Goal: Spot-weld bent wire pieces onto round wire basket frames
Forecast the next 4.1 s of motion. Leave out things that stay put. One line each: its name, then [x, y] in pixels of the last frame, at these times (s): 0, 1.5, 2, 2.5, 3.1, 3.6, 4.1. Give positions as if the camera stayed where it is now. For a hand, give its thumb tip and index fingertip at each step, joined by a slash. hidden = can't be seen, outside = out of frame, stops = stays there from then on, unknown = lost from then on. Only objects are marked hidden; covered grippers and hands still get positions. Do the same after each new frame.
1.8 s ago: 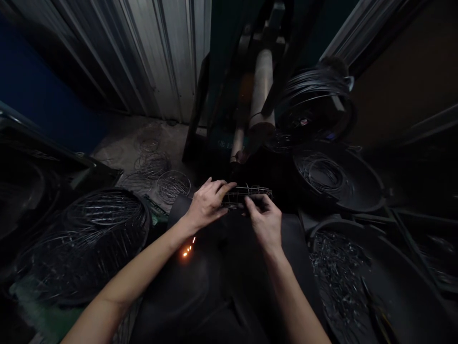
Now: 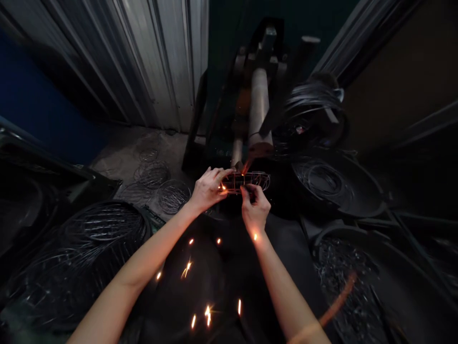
round wire basket frame: [242, 182] [252, 213] [249, 213] [246, 203] [242, 187] [240, 181] [247, 224]
small bent wire piece: hidden [298, 266] [258, 210] [248, 198] [245, 183] [243, 181] hidden
left hand: [227, 191]/[231, 171] [232, 223]/[231, 198] [240, 221]/[248, 200] [236, 211]/[240, 191] [235, 193]/[237, 175] [232, 188]/[236, 173] [237, 224]/[242, 196]
right hand: [244, 188]/[243, 189] [313, 279]/[309, 277] [256, 215]/[255, 218] [249, 209]/[248, 207] [245, 192]/[244, 192] [243, 188]/[241, 188] [268, 248]/[270, 245]

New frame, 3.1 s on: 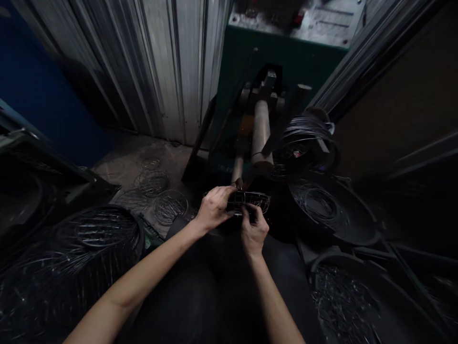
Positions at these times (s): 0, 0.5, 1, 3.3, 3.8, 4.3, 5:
round wire basket frame: [241, 203] [239, 196] [244, 239] [245, 225] [249, 222] [243, 226] [242, 216]
small bent wire piece: hidden hidden hidden hidden [285, 272] [255, 221] [244, 211]
left hand: [234, 208]/[238, 190] [231, 203]/[237, 188] [234, 239]/[241, 211] [231, 236]/[230, 205] [231, 227]/[241, 205] [228, 229]/[242, 212] [225, 223]/[235, 203]
right hand: [244, 207]/[243, 207] [242, 203]/[241, 203] [264, 266]/[266, 263] [354, 302]/[354, 299] [297, 286]/[294, 286] [252, 224]/[253, 228] [244, 218]/[243, 218]

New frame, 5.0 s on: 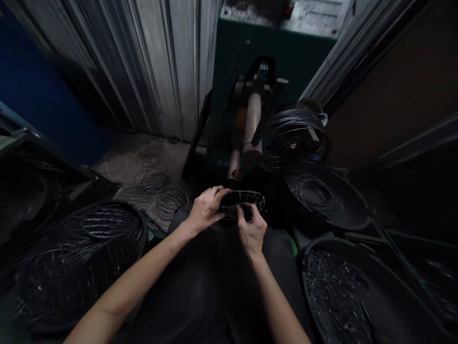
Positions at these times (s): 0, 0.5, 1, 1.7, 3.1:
round wire basket frame: [238, 204] [238, 196] [237, 188] [239, 190] [232, 229]
small bent wire piece: [240, 199] [239, 191] [239, 184] hidden hidden
left hand: [222, 211]/[231, 192] [225, 202]/[230, 185] [226, 197]/[229, 180] [220, 199]/[227, 180] [215, 232]/[214, 208]
right hand: [239, 205]/[239, 206] [240, 198]/[239, 198] [239, 192]/[239, 192] [250, 208]/[253, 201] [340, 300]/[342, 297]

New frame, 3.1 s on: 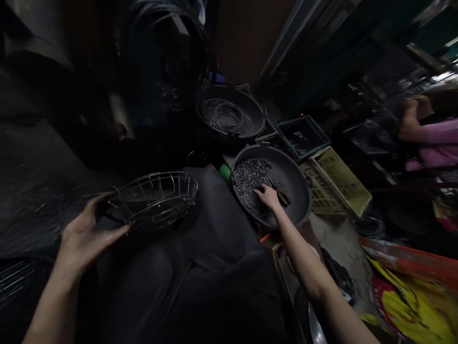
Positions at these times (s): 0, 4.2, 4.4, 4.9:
round wire basket frame: [152, 201] [149, 176] [147, 181] [131, 185]
small bent wire piece: hidden hidden [194, 173] [135, 172]
left hand: [131, 218]/[113, 194] [134, 199]/[114, 169] [130, 196]/[126, 165] [124, 198]/[112, 168]
right hand: [256, 189]/[257, 187] [229, 179]/[229, 177] [199, 180]/[203, 178] [130, 178]/[144, 179]

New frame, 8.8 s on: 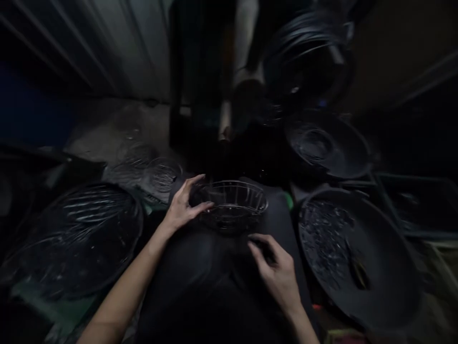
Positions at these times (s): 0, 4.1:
round wire basket frame: [229, 204] [223, 178]
left hand: [210, 205]/[202, 178] [219, 186]/[211, 157]
right hand: [251, 243]/[249, 240] [291, 237]/[285, 235]

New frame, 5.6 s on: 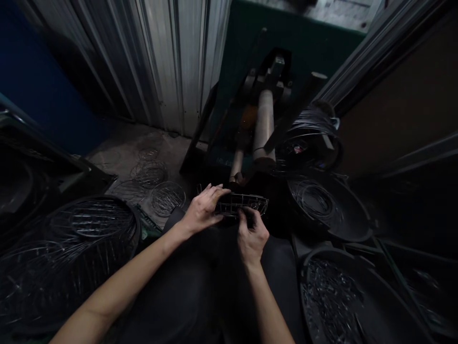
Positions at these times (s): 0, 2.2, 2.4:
round wire basket frame: [238, 205] [227, 249] [230, 247]
left hand: [222, 212]/[229, 192] [205, 263]/[206, 222] [210, 257]/[212, 225]

